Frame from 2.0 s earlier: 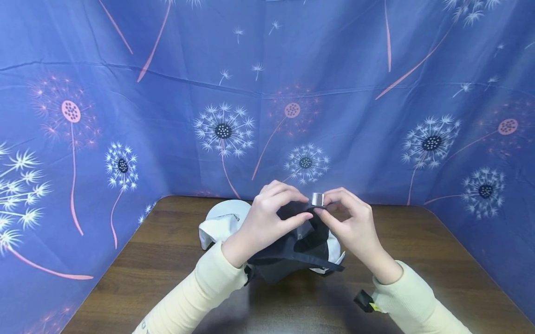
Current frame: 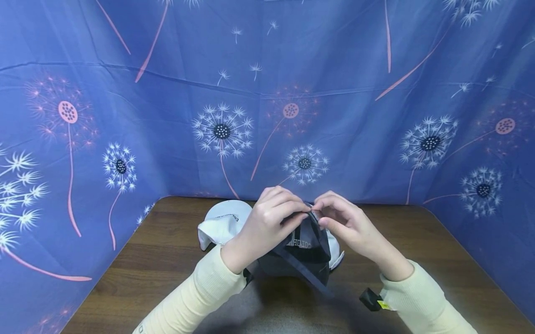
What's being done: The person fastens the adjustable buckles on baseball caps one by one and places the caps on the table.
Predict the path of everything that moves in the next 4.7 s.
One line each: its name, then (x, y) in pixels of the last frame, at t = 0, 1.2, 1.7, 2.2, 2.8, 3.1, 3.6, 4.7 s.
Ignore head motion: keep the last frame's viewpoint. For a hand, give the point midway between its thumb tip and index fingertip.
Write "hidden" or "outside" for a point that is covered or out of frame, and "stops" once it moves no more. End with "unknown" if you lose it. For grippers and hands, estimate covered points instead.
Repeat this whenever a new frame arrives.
left hand: (314, 213) (298, 264) (309, 282) (319, 278) (320, 287) (315, 286) (308, 276) (289, 229)

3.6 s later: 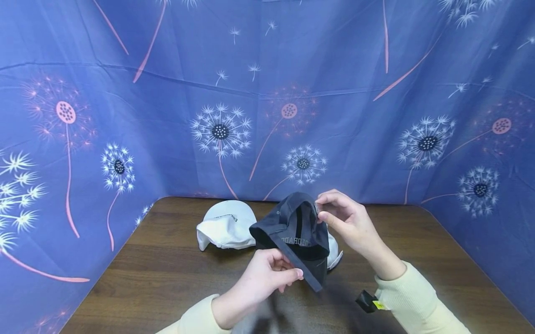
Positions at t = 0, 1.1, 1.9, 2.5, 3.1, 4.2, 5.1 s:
black baseball cap: (293, 236) (294, 240) (296, 241) (298, 243) (298, 243) (299, 245) (304, 246)
left hand: (307, 275) (288, 228) (292, 211) (292, 212) (293, 212) (305, 215) (309, 233)

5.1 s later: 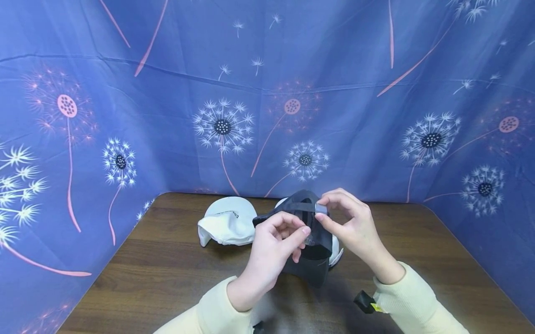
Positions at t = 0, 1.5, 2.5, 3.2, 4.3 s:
black baseball cap: (308, 243) (298, 242) (296, 242) (294, 245) (297, 253)
left hand: (313, 230) (309, 212) (310, 212) (312, 211) (314, 214)

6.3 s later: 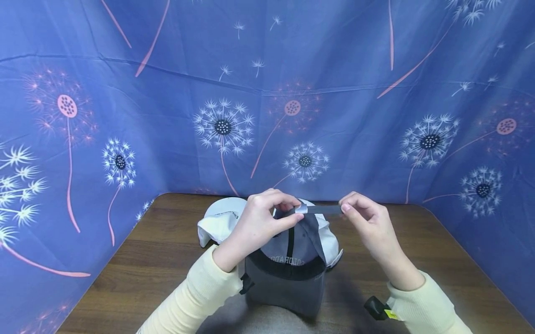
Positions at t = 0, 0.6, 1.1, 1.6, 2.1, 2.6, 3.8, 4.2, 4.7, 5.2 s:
black baseball cap: (289, 258) (293, 252) (294, 251) (296, 254) (298, 255) (300, 255) (305, 265) (307, 267) (294, 249) (286, 234)
left hand: (307, 213) (310, 211) (311, 210) (313, 215) (318, 225) (311, 226) (279, 236) (281, 244) (270, 230) (265, 206)
right hand: (349, 211) (348, 200) (323, 214) (316, 218) (318, 222) (324, 223) (332, 226) (335, 227) (337, 244) (332, 263)

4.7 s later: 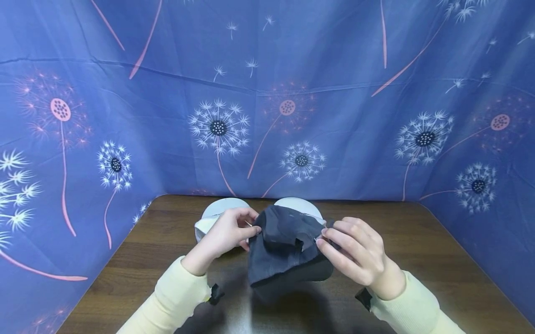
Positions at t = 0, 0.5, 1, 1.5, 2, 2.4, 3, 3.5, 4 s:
black baseball cap: (288, 249) (280, 234) (280, 220) (289, 215) (303, 211) (322, 207) (362, 208) (378, 222) hidden
left hand: (266, 230) (260, 206) (267, 182) (281, 174) (302, 168) (321, 165) (354, 176) (372, 195) unknown
right hand: (329, 242) (324, 262) (310, 270) (324, 221) (335, 192) (357, 187) (394, 186) (406, 202) unknown

